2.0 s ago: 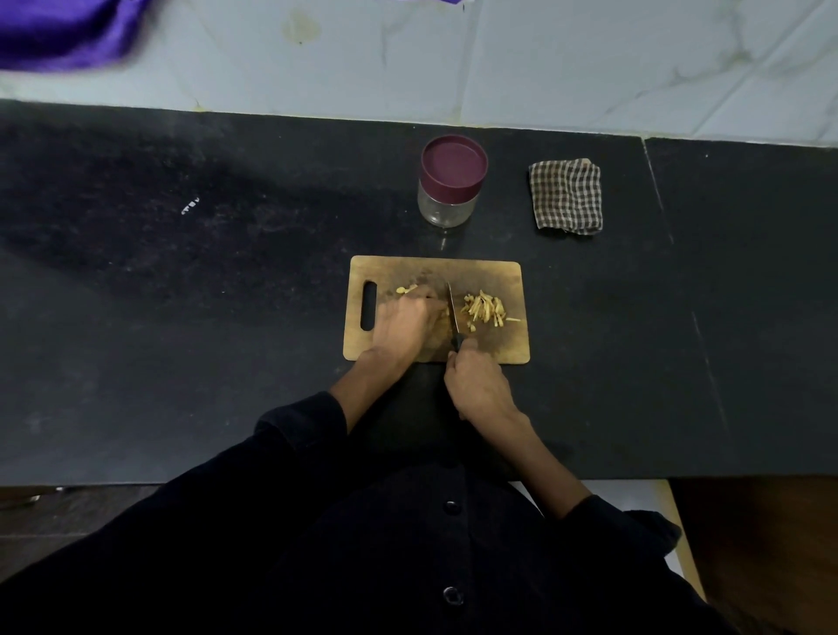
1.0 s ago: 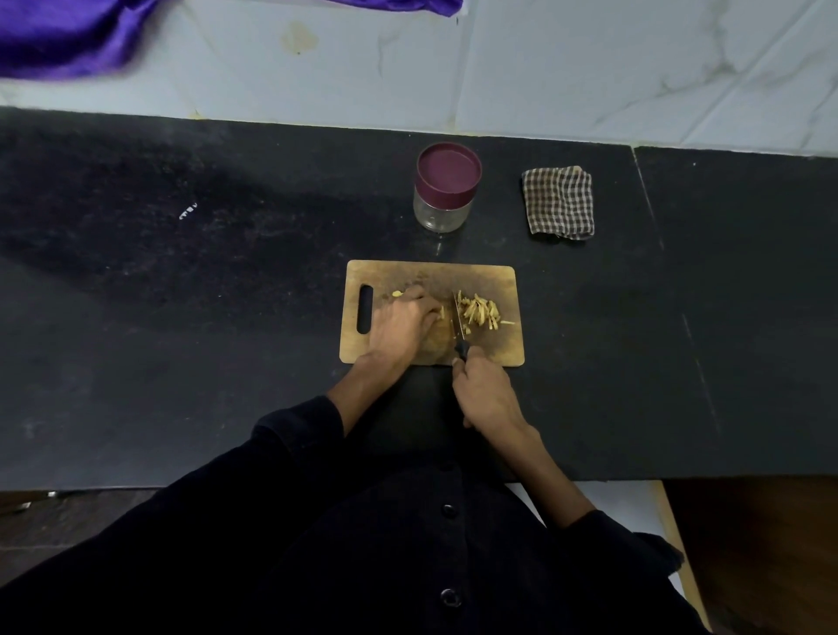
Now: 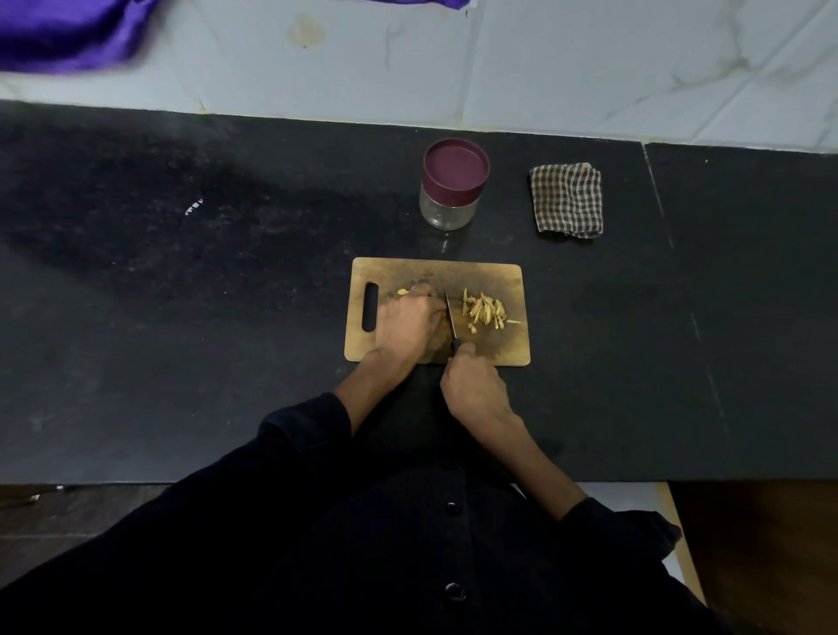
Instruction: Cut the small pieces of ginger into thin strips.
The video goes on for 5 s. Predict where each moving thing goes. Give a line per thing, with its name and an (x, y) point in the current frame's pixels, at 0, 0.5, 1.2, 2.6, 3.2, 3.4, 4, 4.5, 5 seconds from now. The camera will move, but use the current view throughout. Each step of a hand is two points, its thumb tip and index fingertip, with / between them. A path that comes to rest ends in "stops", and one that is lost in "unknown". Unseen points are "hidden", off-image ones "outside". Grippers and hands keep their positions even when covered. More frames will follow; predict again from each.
black-handled knife: (454, 338) (470, 344) (456, 335) (449, 343) (485, 338) (485, 339) (462, 323) stops
left hand: (436, 310)/(438, 310) (439, 311)/(439, 306) (429, 313)/(431, 306) (419, 310)/(433, 299) (444, 313)/(467, 290) (443, 305)/(463, 287) (404, 306)/(405, 294) (416, 309)/(411, 290) (419, 308)/(419, 302)
right hand: (450, 362)/(456, 360) (461, 362)/(464, 376) (450, 352)/(455, 364) (446, 359)/(451, 372) (485, 360)/(488, 342) (487, 362)/(489, 350) (461, 341)/(462, 341) stops

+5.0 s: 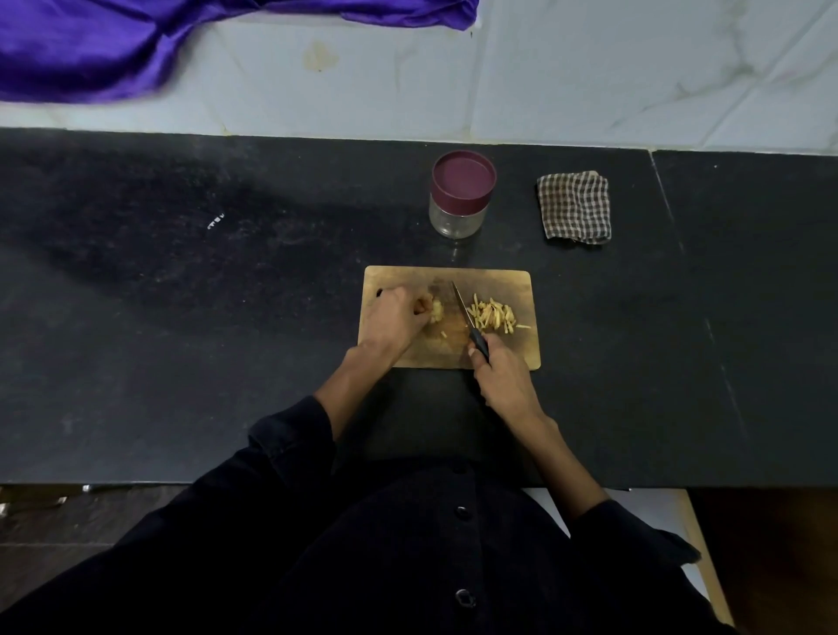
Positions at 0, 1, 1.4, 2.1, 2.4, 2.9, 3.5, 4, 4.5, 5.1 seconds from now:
black-handled knife: (473, 327) (483, 329) (476, 342) (488, 339) (472, 331) (468, 331) (480, 338) (466, 333) (467, 348) (470, 342)
small ginger piece: (436, 310) (457, 312) stops
left hand: (430, 314)/(429, 308) (444, 295)/(456, 295) (449, 308)/(454, 303) (448, 312)/(452, 303) (446, 311)/(451, 304) (448, 312)/(453, 305) (448, 313)/(454, 304) (445, 306)/(451, 304) (447, 308)/(451, 302) (439, 307)/(446, 298)
right hand: (469, 345)/(471, 347) (481, 349)/(481, 354) (472, 361)/(474, 368) (485, 357)/(487, 363) (468, 348)/(474, 352) (462, 347)/(468, 353) (472, 354)/(477, 367) (461, 349)/(467, 356) (462, 368)/(468, 376) (463, 358)/(469, 369)

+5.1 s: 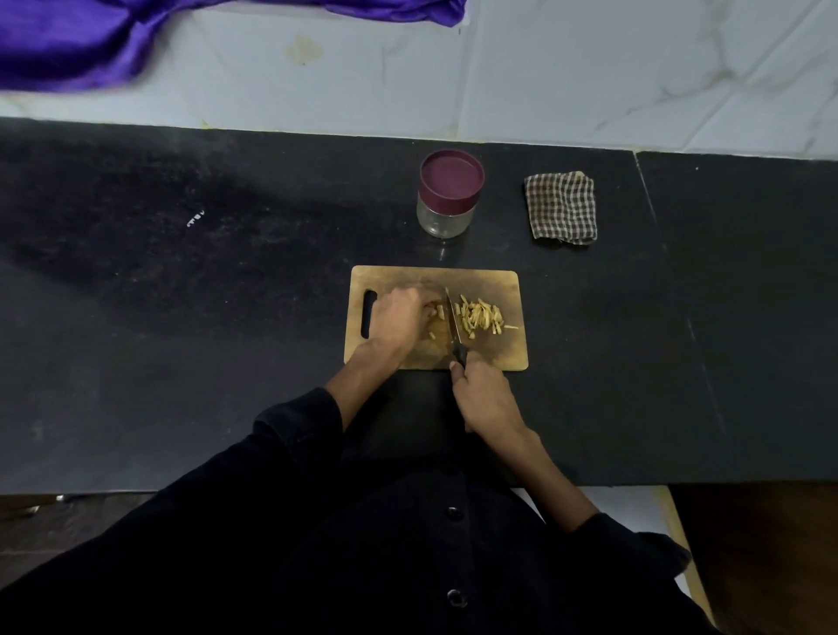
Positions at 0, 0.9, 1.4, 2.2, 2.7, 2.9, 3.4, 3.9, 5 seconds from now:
black-handled knife: (458, 343) (454, 352) (452, 344) (478, 344) (485, 346) (477, 340) (456, 326) stops
small ginger piece: hidden hidden hidden hidden hidden hidden (399, 318) (409, 300) (419, 299)
left hand: (427, 308)/(434, 299) (430, 310)/(427, 301) (415, 303)/(429, 296) (440, 303)/(463, 293) (447, 298)/(472, 291) (413, 291)/(436, 283) (390, 311)/(397, 303) (412, 300)/(414, 290) (419, 296)/(424, 300)
right hand: (452, 359)/(457, 371) (448, 371)/(455, 383) (445, 361)/(450, 373) (480, 367)/(483, 364) (488, 368)/(491, 362) (477, 362)/(478, 357) (454, 344)/(455, 340) stops

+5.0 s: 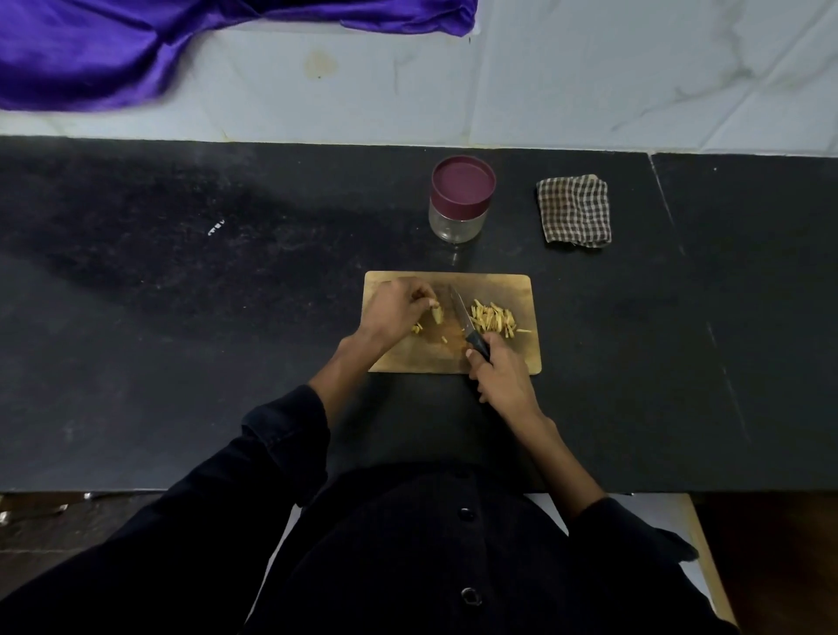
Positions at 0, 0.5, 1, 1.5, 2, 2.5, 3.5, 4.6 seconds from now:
black-handled knife: (470, 330) (481, 339) (477, 349) (481, 349) (481, 348) (478, 355) (476, 366) (470, 340)
small ginger piece: (432, 302) (456, 315) (453, 319) (455, 315) (455, 318) stops
left hand: (432, 300)/(437, 303) (453, 311)/(461, 303) (437, 297)/(443, 284) (450, 304)/(453, 298) (448, 311)/(453, 321) (446, 319)/(449, 316) (453, 323)/(455, 316) (441, 325)/(451, 326)
right hand: (470, 347)/(471, 341) (480, 353)/(479, 348) (478, 365)/(478, 359) (481, 366)/(481, 360) (481, 366)/(482, 359) (475, 373)/(478, 367) (474, 384)/(476, 382) (466, 357)/(471, 362)

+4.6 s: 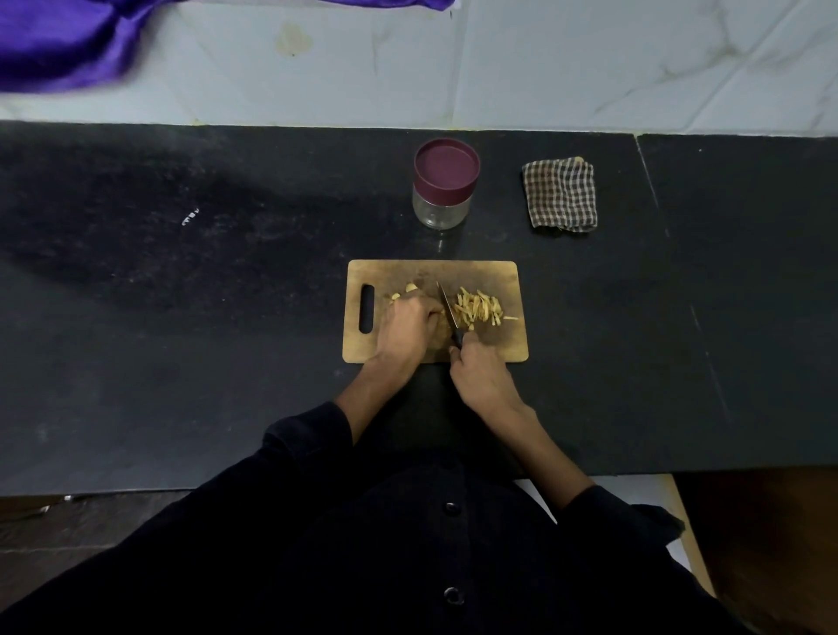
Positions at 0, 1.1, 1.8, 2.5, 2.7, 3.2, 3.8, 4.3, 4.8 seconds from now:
right hand: (453, 346)/(458, 350) (466, 359)/(469, 366) (451, 352)/(457, 358) (453, 362)/(459, 366) (451, 355)/(458, 357) (457, 354)/(462, 362) (446, 351)/(453, 359) (444, 346)/(451, 353) (450, 362)/(455, 365)

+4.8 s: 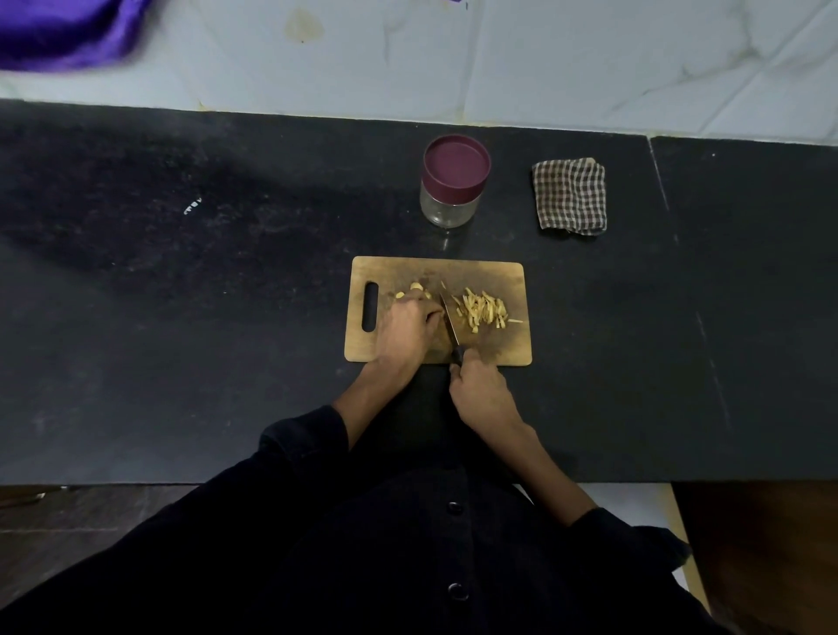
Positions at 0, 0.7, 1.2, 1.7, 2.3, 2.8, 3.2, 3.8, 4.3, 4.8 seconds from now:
oblong ginger slice: hidden hidden (428, 303) (428, 302) (430, 302) (441, 314) stops
left hand: (435, 315)/(439, 310) (432, 301)/(444, 294) (405, 295)/(413, 285) (426, 304)/(429, 283) (428, 302)/(431, 298) (436, 309)/(443, 304) (434, 310)/(442, 302) (431, 301)/(440, 292) (434, 297)/(433, 303) (430, 309)/(433, 308)

